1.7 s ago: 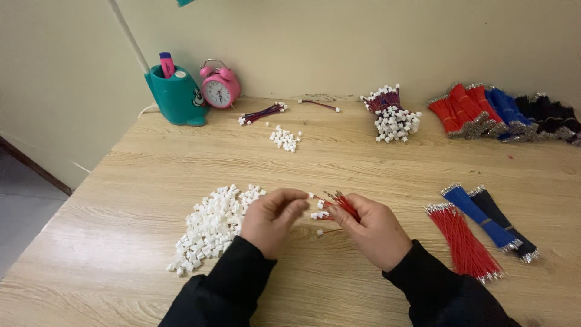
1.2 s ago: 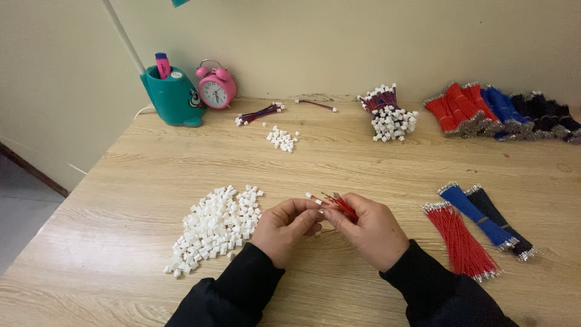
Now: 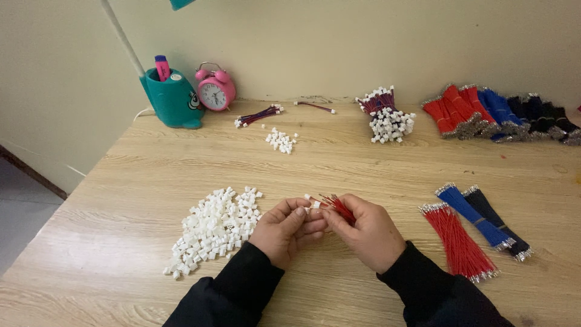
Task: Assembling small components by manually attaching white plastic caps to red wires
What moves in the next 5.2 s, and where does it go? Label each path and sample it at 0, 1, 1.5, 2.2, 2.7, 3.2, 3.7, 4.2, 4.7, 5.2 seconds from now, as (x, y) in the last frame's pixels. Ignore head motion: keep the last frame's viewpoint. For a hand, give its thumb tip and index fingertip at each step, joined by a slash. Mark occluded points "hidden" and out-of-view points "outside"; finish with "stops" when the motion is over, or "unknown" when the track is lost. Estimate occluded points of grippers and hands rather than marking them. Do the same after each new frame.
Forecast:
bunch of red wires: (343, 210) (343, 209) (342, 210) (336, 216) (350, 194) (339, 206) (337, 210) (342, 206) stops
white plastic cap: hidden hidden hidden hidden (275, 218) (294, 216) (319, 214) (317, 213) stops
left hand: (304, 210)/(307, 205) (309, 216)/(308, 207) (309, 217)/(310, 208) (313, 217)/(314, 209) (270, 202)/(268, 192) (287, 212)/(282, 212) (314, 214)/(317, 209) (313, 214)/(313, 213) (308, 214)/(311, 202) (308, 215)/(311, 207)
right hand: (327, 214)/(330, 217) (327, 216)/(337, 224) (329, 217)/(341, 226) (326, 219)/(333, 226) (340, 190)/(336, 192) (328, 210)/(329, 213) (324, 215)/(341, 228) (327, 216)/(327, 216) (328, 212)/(337, 224) (329, 214)/(337, 223)

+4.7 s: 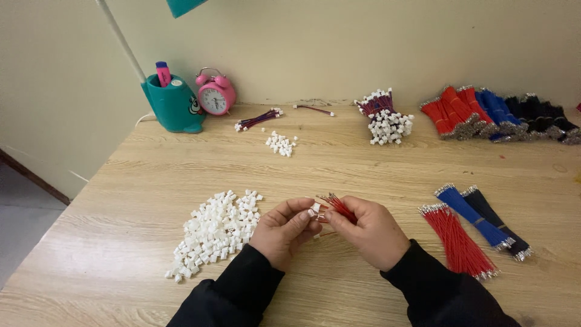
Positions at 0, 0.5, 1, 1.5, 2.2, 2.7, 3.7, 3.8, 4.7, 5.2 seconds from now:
left hand: (308, 216)/(311, 204) (308, 217)/(311, 209) (309, 218)/(312, 209) (312, 217)/(316, 212) (278, 199)/(278, 186) (266, 195)/(265, 204) (305, 209)/(313, 203) (304, 208)/(312, 203) (305, 212)/(309, 205) (310, 216)/(312, 207)
right hand: (328, 214)/(337, 225) (329, 216)/(336, 224) (329, 217)/(346, 228) (327, 218)/(341, 228) (329, 209)/(330, 216) (333, 203)/(330, 200) (329, 212)/(331, 213) (328, 214)/(329, 216) (328, 214)/(336, 224) (329, 216)/(334, 221)

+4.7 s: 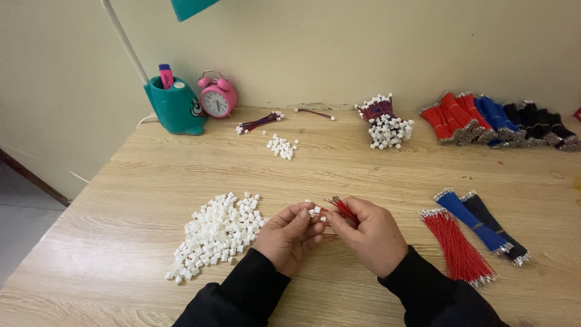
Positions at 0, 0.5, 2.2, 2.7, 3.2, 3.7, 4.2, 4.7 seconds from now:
left hand: (307, 213)/(311, 207) (312, 218)/(313, 209) (290, 212)/(284, 212) (315, 217)/(317, 218) (313, 218)/(315, 212) stops
right hand: (330, 216)/(338, 226) (331, 218)/(336, 222) (328, 216)/(325, 220) (323, 222)/(324, 226) (328, 219)/(328, 220) (329, 217)/(328, 218) (328, 218)/(327, 221) (328, 221)/(331, 227)

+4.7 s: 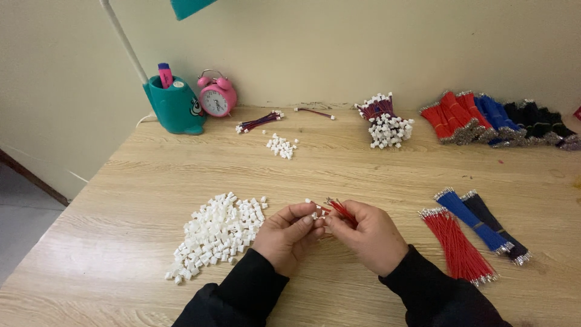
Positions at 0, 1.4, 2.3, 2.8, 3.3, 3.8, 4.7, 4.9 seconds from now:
bunch of red wires: (343, 212) (341, 197) (342, 212) stops
left hand: (311, 220)/(312, 209) (268, 198)/(266, 204) (315, 216)/(314, 212) (314, 220)/(315, 214) (311, 218)/(313, 207) stops
right hand: (328, 220)/(332, 227) (337, 204)/(336, 203) (330, 217)/(329, 220) (330, 218)/(327, 215) (328, 218)/(328, 218) (330, 217)/(330, 220) (331, 220)/(335, 226) (331, 221)/(335, 227)

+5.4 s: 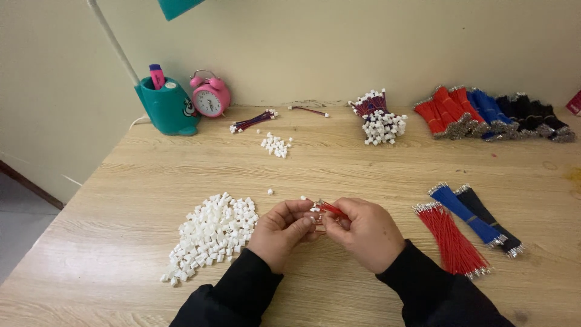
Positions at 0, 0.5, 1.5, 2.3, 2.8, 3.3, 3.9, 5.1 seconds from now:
bunch of red wires: (333, 211) (331, 213) (331, 201) (329, 213) (336, 209) (334, 211) (336, 205) (337, 199)
white plastic cap: (270, 192) (270, 192) hidden hidden (306, 212) (307, 216) (308, 211) hidden
left hand: (310, 221)/(309, 206) (312, 220)/(310, 206) (265, 199)/(265, 201) (310, 213)/(314, 210) (299, 206)/(309, 206) (301, 207)/(306, 212) (305, 214)/(313, 205) (257, 199)/(256, 186)
right hand: (326, 218)/(344, 229) (324, 222)/(335, 230) (327, 207)/(325, 209) (321, 218)/(328, 226) (322, 217)/(323, 219) (320, 219)/(321, 220) (327, 214)/(327, 218) (332, 203)/(328, 200)

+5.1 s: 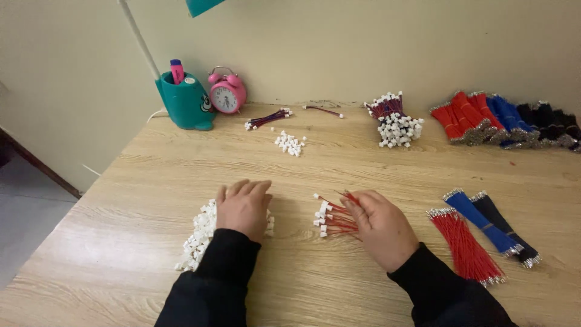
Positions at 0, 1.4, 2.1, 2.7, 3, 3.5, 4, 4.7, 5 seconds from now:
bunch of red wires: (352, 200) (343, 213) (352, 211) (352, 211) (351, 212) (349, 212) (349, 213) (345, 217) (349, 204)
white plastic cap: hidden hidden (316, 209) (320, 211) (321, 212) (322, 214) (322, 213) (326, 218) hidden
left hand: (271, 196)/(271, 183) (327, 218)/(329, 216) (315, 212)/(318, 202) (317, 214)/(320, 205) (318, 215)/(321, 206) (319, 217)/(322, 207) (318, 217)/(321, 206) (324, 220)/(328, 211) (280, 202)/(284, 192)
right hand: (347, 203)/(343, 201) (334, 218)/(342, 228) (335, 212)/(334, 216) (338, 216)/(341, 223) (337, 216)/(344, 225) (337, 218)/(350, 228) (338, 217)/(345, 226) (336, 221)/(340, 228) (344, 209)/(345, 214)

